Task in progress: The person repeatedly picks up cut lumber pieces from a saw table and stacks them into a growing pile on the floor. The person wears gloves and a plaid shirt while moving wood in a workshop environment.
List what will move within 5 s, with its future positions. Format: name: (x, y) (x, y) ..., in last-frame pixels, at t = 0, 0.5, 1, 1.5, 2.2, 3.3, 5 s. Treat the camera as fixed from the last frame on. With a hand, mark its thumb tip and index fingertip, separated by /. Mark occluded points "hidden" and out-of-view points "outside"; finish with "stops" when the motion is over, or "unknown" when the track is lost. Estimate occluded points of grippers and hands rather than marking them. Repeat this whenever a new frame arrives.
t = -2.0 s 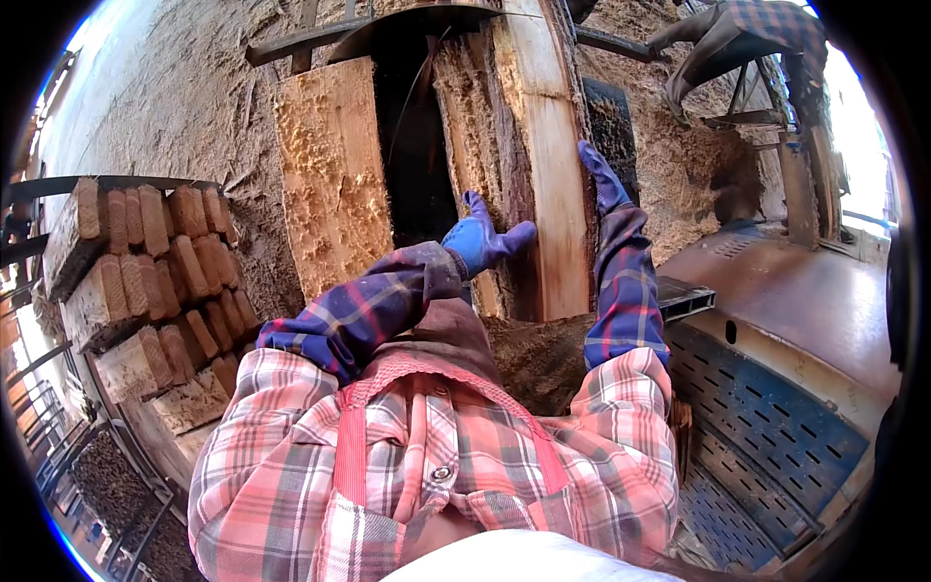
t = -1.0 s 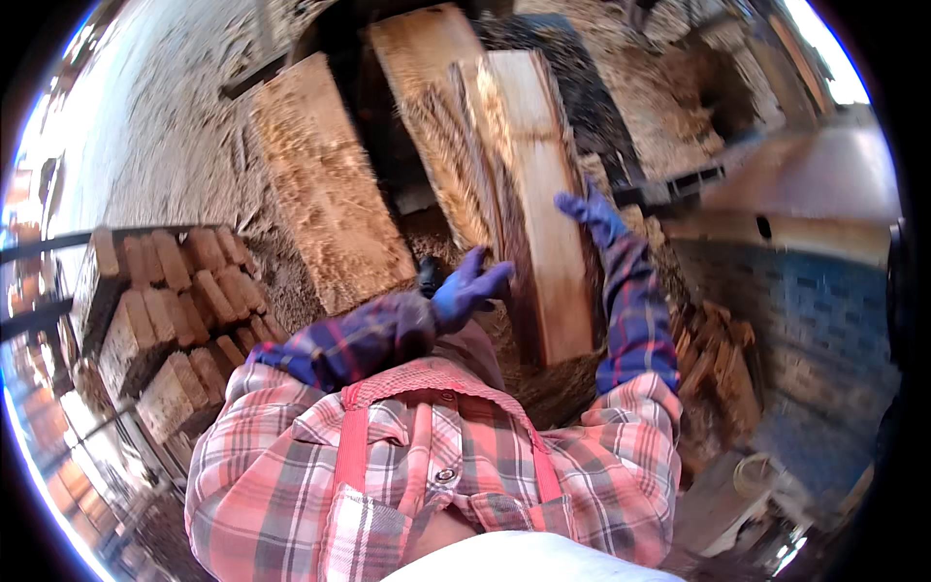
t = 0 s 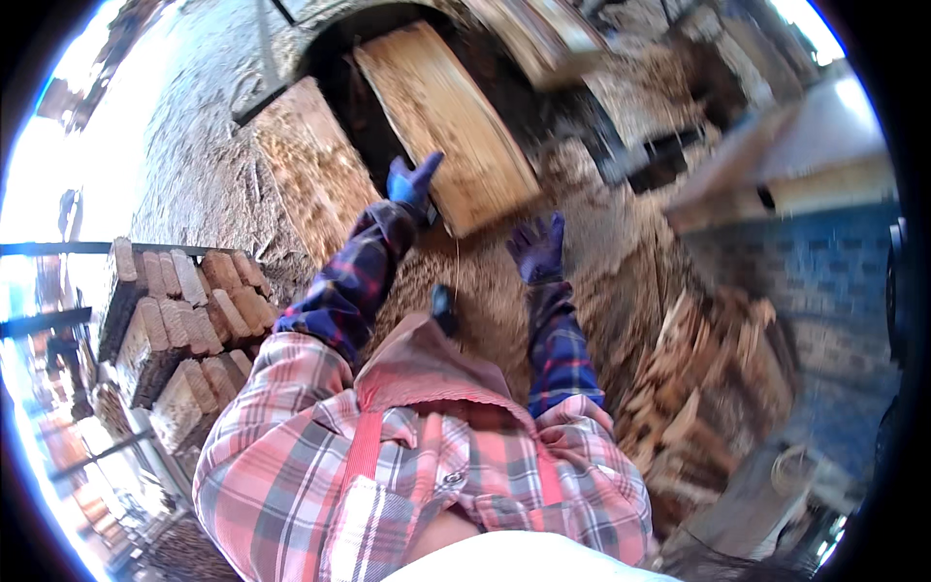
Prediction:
wide light wooden plank: (444, 128) (385, 185) (332, 190) (332, 190) (332, 190) (332, 190) hidden
tan bark-edged wood slab: (541, 36) (541, 36) (519, 69) (452, 86) (489, 149) hidden hidden
light wooden plank: hidden hidden hidden hidden (443, 130) (443, 130) (413, 51)
left hand: (438, 156)/(428, 152) (335, 201)/(332, 197) (533, 78)/(474, 60) (467, 103)/(442, 98) (519, 178)/(501, 172) (308, 307)/(336, 304) (329, 194)/(344, 192)
right hand: (560, 221)/(533, 218) (429, 191)/(420, 186) (557, 61)/(551, 66) (494, 79)/(489, 77) (540, 134)/(535, 130) (506, 367)/(514, 353) (400, 112)/(400, 102)

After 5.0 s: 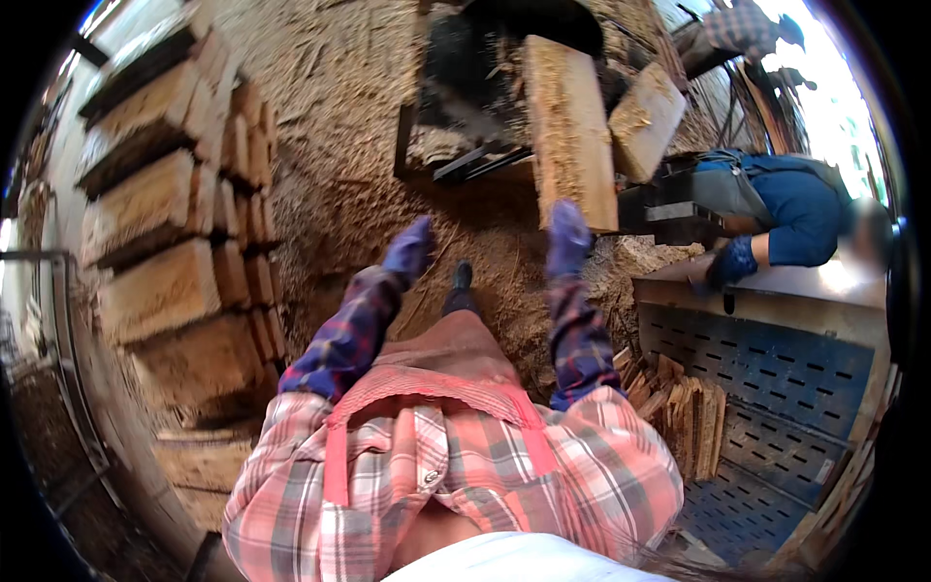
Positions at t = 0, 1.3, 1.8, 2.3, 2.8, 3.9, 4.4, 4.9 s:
light wooden plank: (570, 134) (525, 108) hidden hidden hidden hidden hidden hidden
broad plank with sawdust clumps: (646, 121) (645, 181) (514, 101) (463, 213) (239, 472) hidden hidden hidden
left hand: (418, 224)/(427, 224) (588, 213)/(571, 199) (447, 169)/(458, 165) (395, 293)/(395, 285) (339, 493)/(324, 486) (450, 262)/(447, 269) (607, 202)/(598, 203) (620, 140)/(636, 117)
right hand: (543, 215)/(547, 202) (650, 209)/(628, 200) (565, 95)/(549, 93) (475, 162)/(454, 180) (156, 384)/(169, 392) (606, 248)/(606, 258) (611, 310)/(608, 313) (560, 390)/(549, 386)

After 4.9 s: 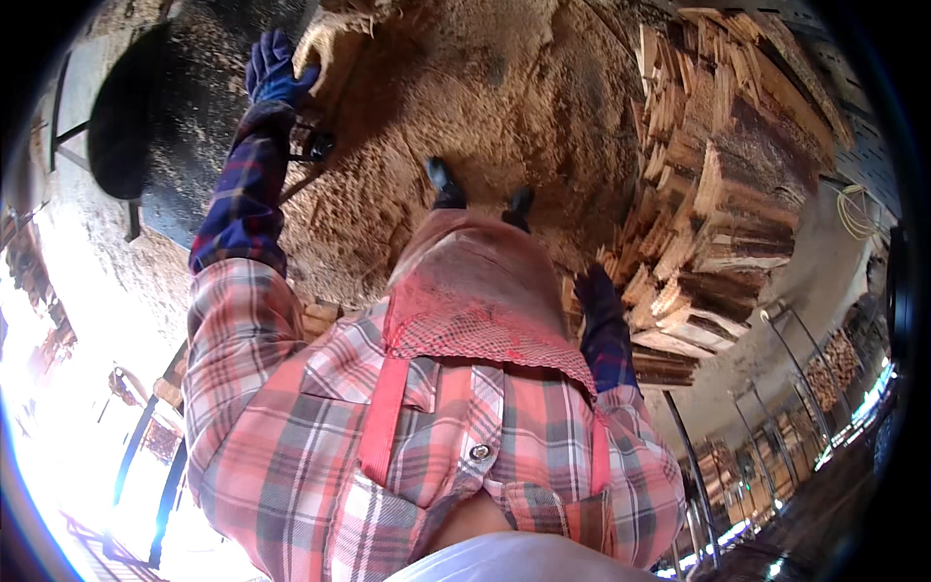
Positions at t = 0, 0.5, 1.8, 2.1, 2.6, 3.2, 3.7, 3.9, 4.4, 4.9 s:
left hand: (319, 63)/(280, 31) (307, 50)/(280, 17) (314, 19)/(299, 18) (323, 24)/(312, 25) (378, 132)/(375, 130) (352, 227)/(351, 225) (364, 211)/(364, 209) stops
right hand: (596, 267)/(585, 270) (601, 184)/(592, 184) outside outside (465, 97)/(464, 105) (466, 111)/(479, 125) (499, 148)/(497, 145) (490, 181)/(494, 167) (482, 134)/(483, 146) (483, 149)/(484, 145)

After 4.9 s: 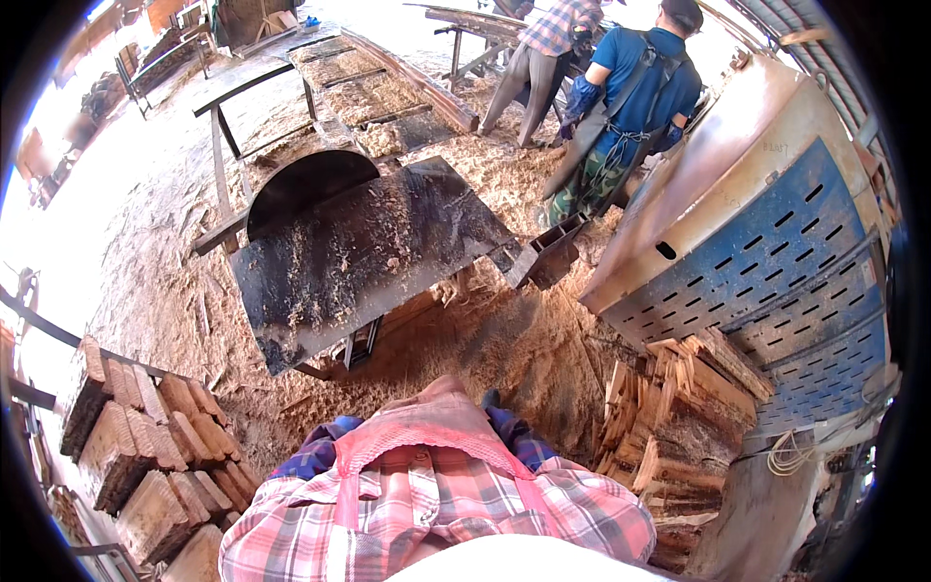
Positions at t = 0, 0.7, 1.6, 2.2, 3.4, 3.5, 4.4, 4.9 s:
right hand: (484, 417)/(484, 416) (484, 400)/(480, 417) (480, 401)/(477, 408) (480, 390)/(473, 403) (477, 398)/(475, 401) (476, 395)/(472, 399) stops

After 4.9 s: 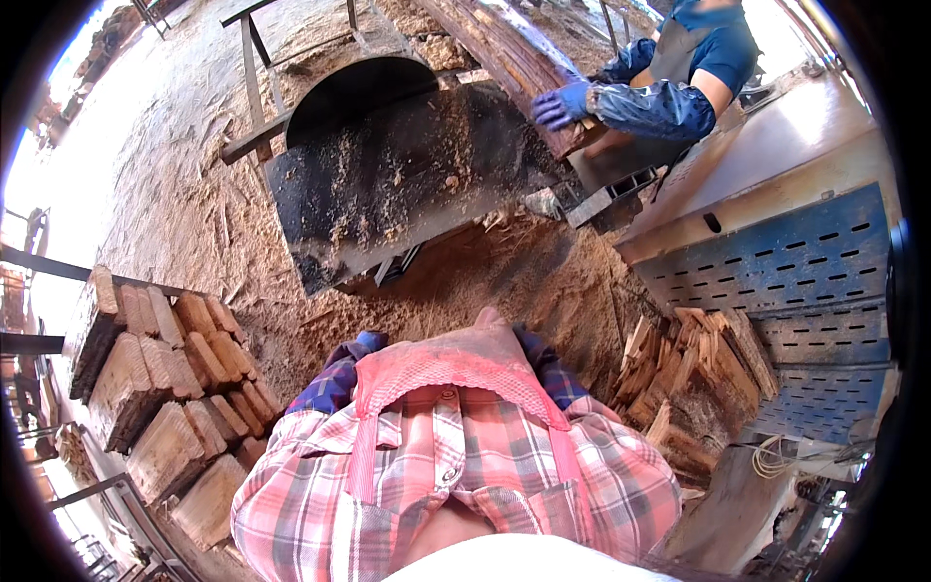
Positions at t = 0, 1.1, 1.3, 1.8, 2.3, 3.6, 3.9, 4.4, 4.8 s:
reddish bark slab: (531, 80) (531, 80) (555, 113) (559, 113) (540, 104) (322, 231) (447, 332) (638, 547) hidden
left hand: (388, 347)/(382, 344) (466, 217)/(462, 213) (450, 215)/(449, 217) (445, 202)/(446, 213) (565, 149)/(517, 152) (340, 270)/(329, 259) (393, 343)/(417, 344) (661, 519)/(664, 509) (308, 324)/(284, 311)
right hand: (514, 322)/(504, 333) (631, 95)/(621, 88) (588, 100)/(578, 99) (588, 116)/(580, 119) (564, 109)/(553, 120) (361, 206)/(361, 207) (489, 346)/(484, 327) (638, 566)/(634, 553) (566, 439)/(565, 433)

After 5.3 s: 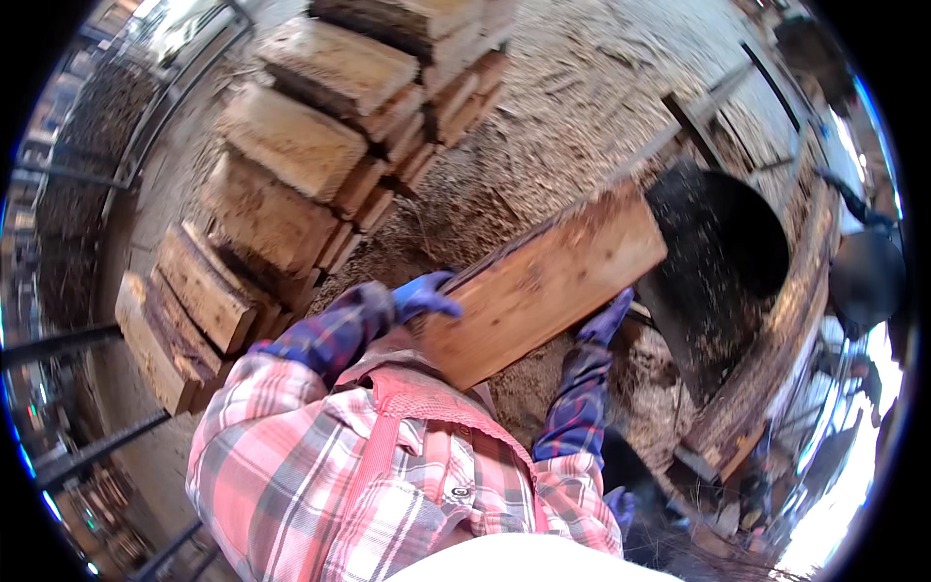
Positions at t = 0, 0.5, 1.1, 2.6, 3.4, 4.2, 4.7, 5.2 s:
knotty bark-edged plank: (541, 284) (381, 10) outside stops
brown bark-edged plank: hidden hidden hidden (465, 219) (298, 68) stops
left hand: (461, 314)/(464, 285) (377, 78)/(385, 69) (561, 278)/(552, 280) (338, 269)/(354, 234) (489, 269)/(491, 279) (445, 263)/(446, 272) (451, 273)/(452, 280) (491, 236)/(484, 245)
right hand: (621, 291)/(595, 272) (317, 60)/outside (481, 364)/(488, 354) (573, 212)/(554, 190) (482, 301)/(485, 293) (451, 288)/(453, 280) (452, 300)/(446, 294) (471, 327)/(474, 315)

